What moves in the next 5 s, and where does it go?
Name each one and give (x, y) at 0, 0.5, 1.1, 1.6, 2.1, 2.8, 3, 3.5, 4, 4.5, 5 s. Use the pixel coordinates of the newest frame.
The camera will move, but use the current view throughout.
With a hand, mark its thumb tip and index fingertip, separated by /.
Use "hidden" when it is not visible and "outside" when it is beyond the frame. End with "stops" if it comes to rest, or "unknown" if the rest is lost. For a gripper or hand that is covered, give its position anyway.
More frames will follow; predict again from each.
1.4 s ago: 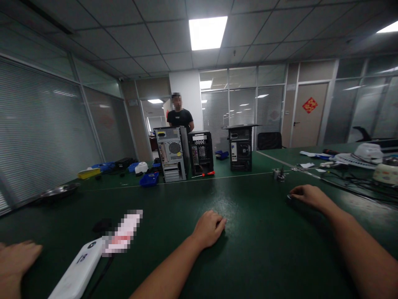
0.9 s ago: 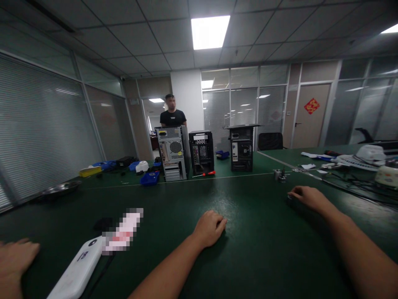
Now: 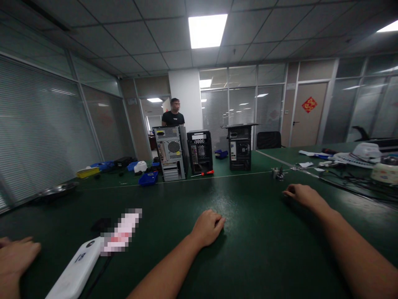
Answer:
small metal cylindrical part: hidden hidden hidden hidden (285, 194) (226, 219) (226, 216) (223, 214) hidden hidden hidden
left hand: (225, 220)/(221, 230) (225, 219)/(221, 230) (224, 219)/(220, 229) (224, 219)/(220, 229) (224, 219)/(221, 229) (222, 216)/(222, 221) (222, 216)/(222, 222) (220, 213)/(223, 218) (222, 216)/(223, 220) (224, 216)/(223, 227) (225, 215)/(221, 227)
right hand: (284, 193)/(288, 195) (285, 192)/(285, 193) (286, 191)/(282, 190) (285, 191)/(284, 193) (282, 194)/(284, 189) (228, 223)/(219, 214) (228, 222)/(219, 209) (224, 218)/(222, 215) (224, 222)/(225, 215) (225, 222)/(225, 218) (250, 198)/(249, 199)

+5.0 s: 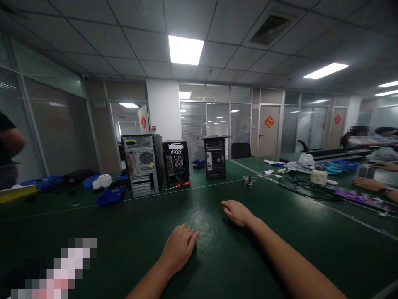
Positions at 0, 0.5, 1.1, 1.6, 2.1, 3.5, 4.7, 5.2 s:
left hand: (198, 232)/(195, 247) (198, 233)/(194, 247) (198, 233)/(194, 246) (196, 237)/(193, 246) stops
right hand: (223, 209)/(223, 210) (249, 197)/(247, 198) (248, 200)/(251, 200) (250, 200)/(252, 200) (247, 202)/(250, 203) (248, 198)/(248, 197) stops

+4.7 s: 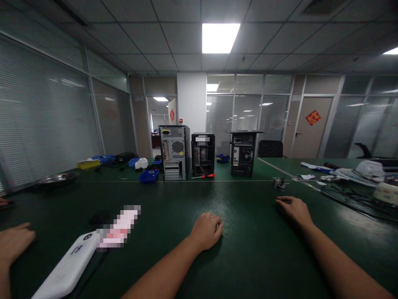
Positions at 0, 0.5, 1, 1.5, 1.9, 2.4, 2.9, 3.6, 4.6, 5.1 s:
small metal cylindrical part: hidden hidden hidden hidden hidden (225, 224) (233, 219) hidden (280, 207) (282, 205)
right hand: (279, 201)/(278, 200) (278, 200)/(276, 198) (279, 199)/(278, 199) (276, 202)/(276, 197) (261, 207)/(256, 196) (227, 229)/(217, 216) (235, 224)/(230, 219) (255, 202)/(254, 204) (286, 199)/(283, 197) (282, 199)/(279, 199)

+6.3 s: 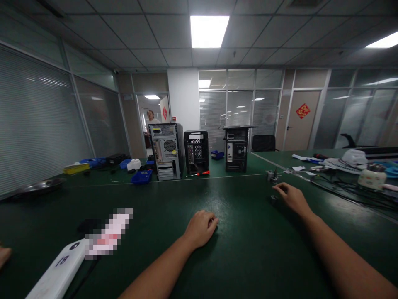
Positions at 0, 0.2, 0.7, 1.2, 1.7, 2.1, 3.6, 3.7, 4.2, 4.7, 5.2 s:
small metal cylindrical part: (274, 199) (274, 199) (271, 198) (271, 197) hidden hidden (221, 217) (220, 218) hidden hidden hidden
right hand: (275, 188)/(275, 188) (277, 190)/(276, 189) (271, 192)/(269, 192) (270, 193)/(269, 193) (271, 194)/(269, 194) (269, 195)/(273, 198) (223, 225)/(212, 209) (224, 225)/(212, 209) (227, 221)/(214, 207) (221, 226)/(220, 221) (246, 197)/(246, 200)

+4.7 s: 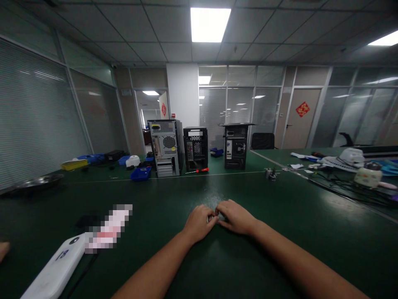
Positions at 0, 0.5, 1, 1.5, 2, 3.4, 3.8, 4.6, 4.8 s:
small metal cylindrical part: hidden hidden hidden (272, 196) (271, 193) (222, 214) hidden hidden hidden
right hand: (220, 222)/(218, 217) (245, 194)/(244, 197) (269, 186)/(266, 189) (274, 185)/(272, 182) (272, 191)/(270, 190) (224, 220)/(217, 212) (226, 220)/(215, 207) (230, 205)/(230, 205) (256, 191)/(255, 193)

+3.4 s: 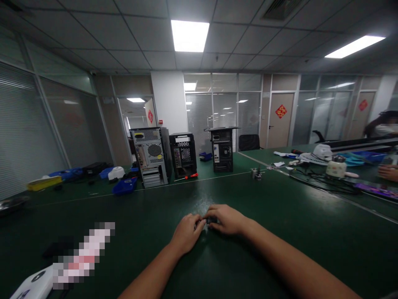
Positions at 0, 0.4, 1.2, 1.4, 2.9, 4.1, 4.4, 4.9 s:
small metal cylindrical part: (210, 221) hidden hidden hidden (257, 192) (248, 193) (234, 202) (204, 222)
right hand: (211, 227)/(205, 219) (214, 226)/(203, 215) (218, 210)/(218, 210) (243, 193)/(242, 195) (258, 191)/(255, 189) (249, 196)/(246, 191) (217, 219)/(209, 214) (207, 229)/(197, 214)

